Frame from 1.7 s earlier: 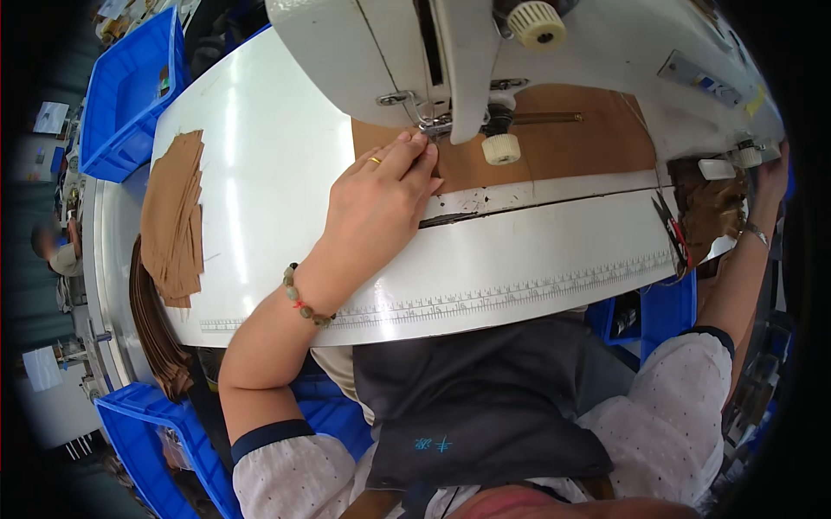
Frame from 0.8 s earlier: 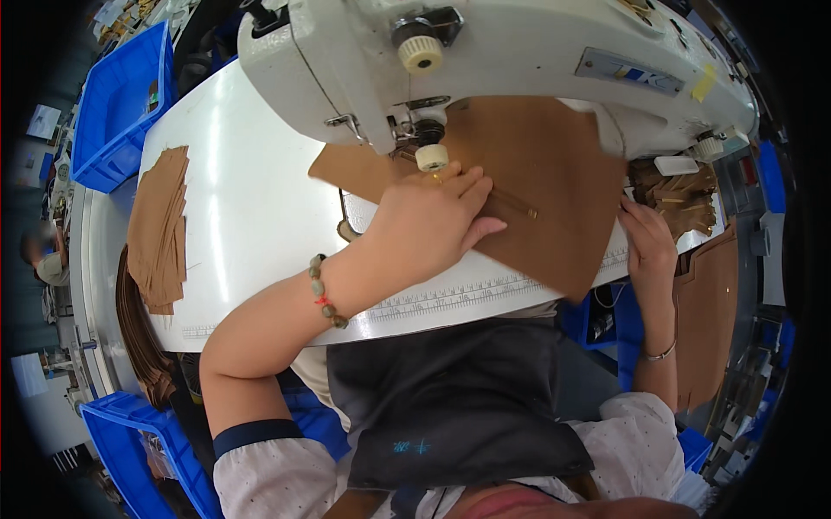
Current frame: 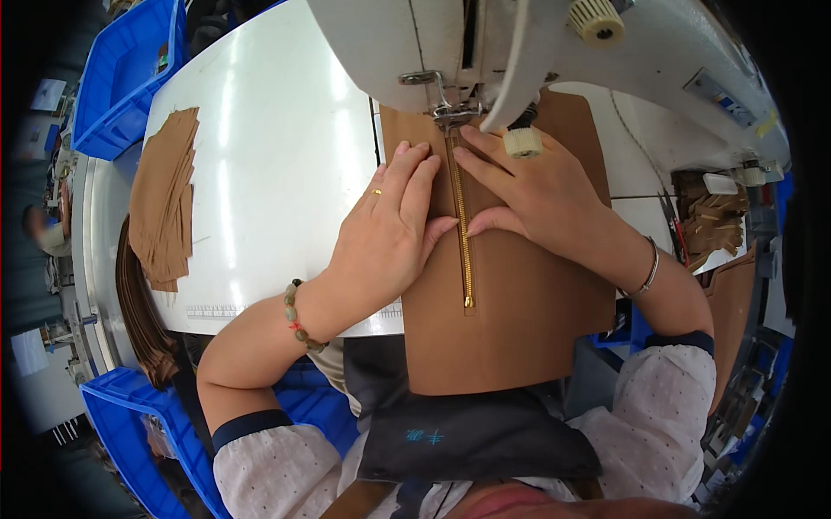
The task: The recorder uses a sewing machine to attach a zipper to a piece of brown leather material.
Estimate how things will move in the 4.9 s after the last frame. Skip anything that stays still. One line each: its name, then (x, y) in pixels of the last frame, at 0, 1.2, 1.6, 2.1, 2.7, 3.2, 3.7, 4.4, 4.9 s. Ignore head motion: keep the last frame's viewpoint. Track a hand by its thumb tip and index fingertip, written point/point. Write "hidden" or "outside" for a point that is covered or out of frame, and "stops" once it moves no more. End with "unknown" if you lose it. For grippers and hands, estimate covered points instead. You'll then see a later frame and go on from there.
brown leather panel with gold zipper: (500, 240) (501, 239) (500, 237) (499, 237) (499, 233) (503, 225) (513, 211) (526, 206) (550, 183)
left hand: (440, 221)/(430, 155) (453, 227)/(445, 157) (456, 227)/(446, 157) (455, 230)/(445, 157) (446, 204)/(431, 142) (422, 331)/(435, 282) (456, 296)/(460, 279) (484, 299)/(473, 295) (483, 303)/(473, 297)
right hand: (471, 227)/(462, 155) (480, 228)/(469, 133) (484, 228)/(464, 130) (478, 245)/(463, 148) (482, 252)/(465, 166) (501, 341)/(472, 306) (541, 328)/(504, 306) (654, 188)/(634, 169) (597, 246)/(596, 231)

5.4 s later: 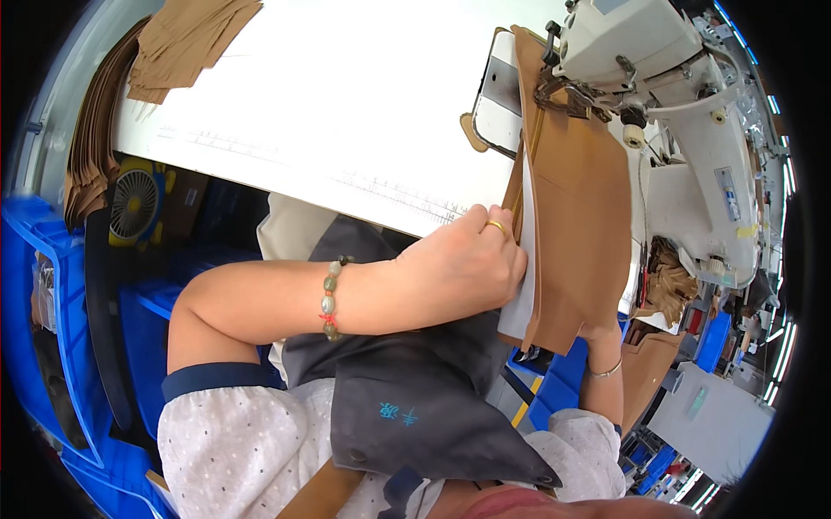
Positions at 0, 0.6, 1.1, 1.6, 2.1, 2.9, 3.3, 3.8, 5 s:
brown leather panel with gold zipper: (571, 197) (555, 202) (532, 203) (531, 198) (530, 199) (542, 170) (543, 159) (546, 157) (552, 129)
left hand: (485, 254)/(488, 238) (458, 281)/(470, 250) (406, 254)/(441, 234) (458, 247)/(491, 178) (462, 256)/(507, 175) (481, 202)/(516, 129) (492, 181)/(521, 108) (475, 211)/(511, 153) (506, 165)/(520, 116)
right hand: (546, 302)/(553, 266) (631, 253)/(634, 242) (474, 279)/(489, 239) (498, 260)/(517, 224) (492, 257)/(514, 190) (502, 203)/(525, 143) (509, 179)/(529, 127) (513, 196)/(524, 161) (528, 150)/(531, 122)

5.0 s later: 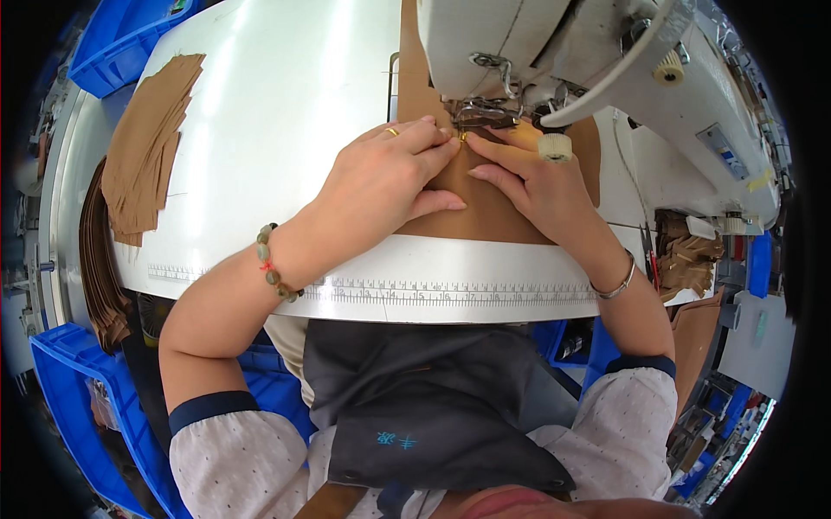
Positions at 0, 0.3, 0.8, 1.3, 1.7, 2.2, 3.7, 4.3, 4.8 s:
brown leather panel with gold zipper: (493, 140) (495, 136) (486, 132) (473, 125) (490, 129) (485, 137) (484, 139) (484, 138) (489, 134)
left hand: (452, 202)/(452, 142) (454, 199)/(452, 139) (412, 162)/(450, 138) (385, 107)/(390, 85) (437, 166)/(438, 157) (406, 155)/(397, 151) (450, 201)/(446, 138) (450, 198)/(443, 138) (448, 177)/(447, 135)
right hand: (475, 174)/(470, 140) (478, 168)/(472, 135) (500, 216)/(491, 189) (509, 168)/(512, 154) (508, 166)/(510, 154) (464, 203)/(461, 157) (464, 185)/(465, 148) (461, 183)/(466, 149) (686, 175)/(680, 160)

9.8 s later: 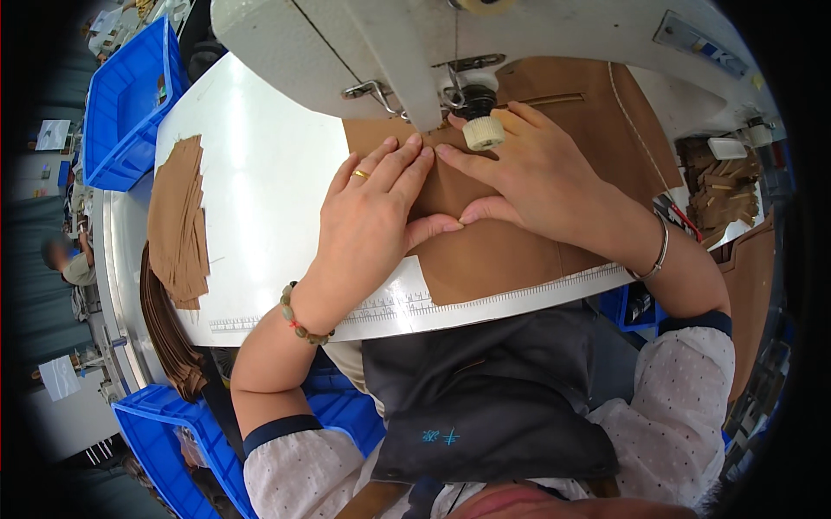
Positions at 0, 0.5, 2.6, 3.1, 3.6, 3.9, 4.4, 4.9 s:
brown leather panel with gold zipper: (506, 170) (506, 169) (502, 176) (513, 163) stops

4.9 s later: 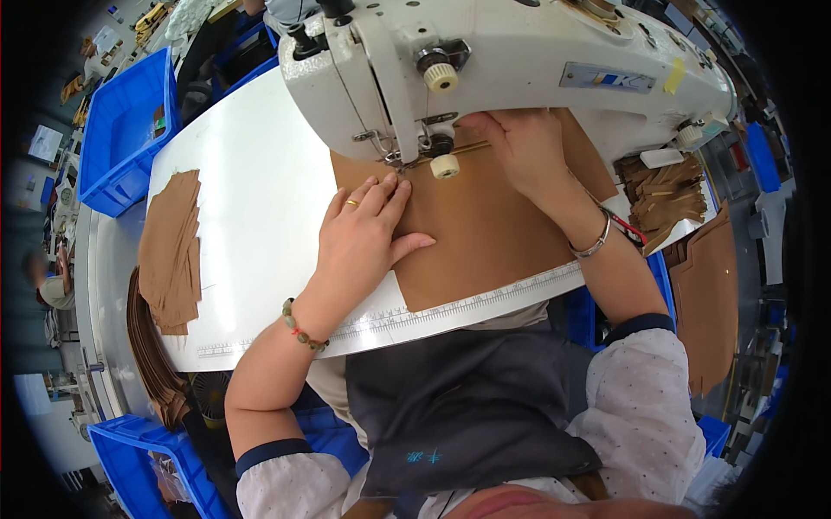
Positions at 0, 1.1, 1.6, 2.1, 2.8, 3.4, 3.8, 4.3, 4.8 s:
brown leather panel with gold zipper: (478, 197) (478, 193) (473, 188) (484, 190) (488, 292) (479, 286) (463, 294) (447, 295) (496, 322)
red-handled thread snips: (625, 227) (625, 227) (625, 227) (625, 227) (625, 227) (472, 181) (544, 170) (586, 207) (644, 273)
left hand: (428, 240)/(403, 181) (424, 231)/(407, 180) (441, 290)/(441, 230) (435, 281)/(439, 229) (428, 365)/(449, 337) (440, 371)/(454, 340) (415, 374)/(426, 345) (428, 398)/(400, 342) (453, 424)/(454, 417)
right hand: (458, 119)/(461, 105) (406, 251)/(401, 219) (363, 218)/(366, 168) (466, 260)/(451, 233) (652, 219)/(649, 199) (464, 193)/(463, 183) (544, 181)/(541, 165) (530, 181)/(539, 179) (521, 307)/(565, 282)

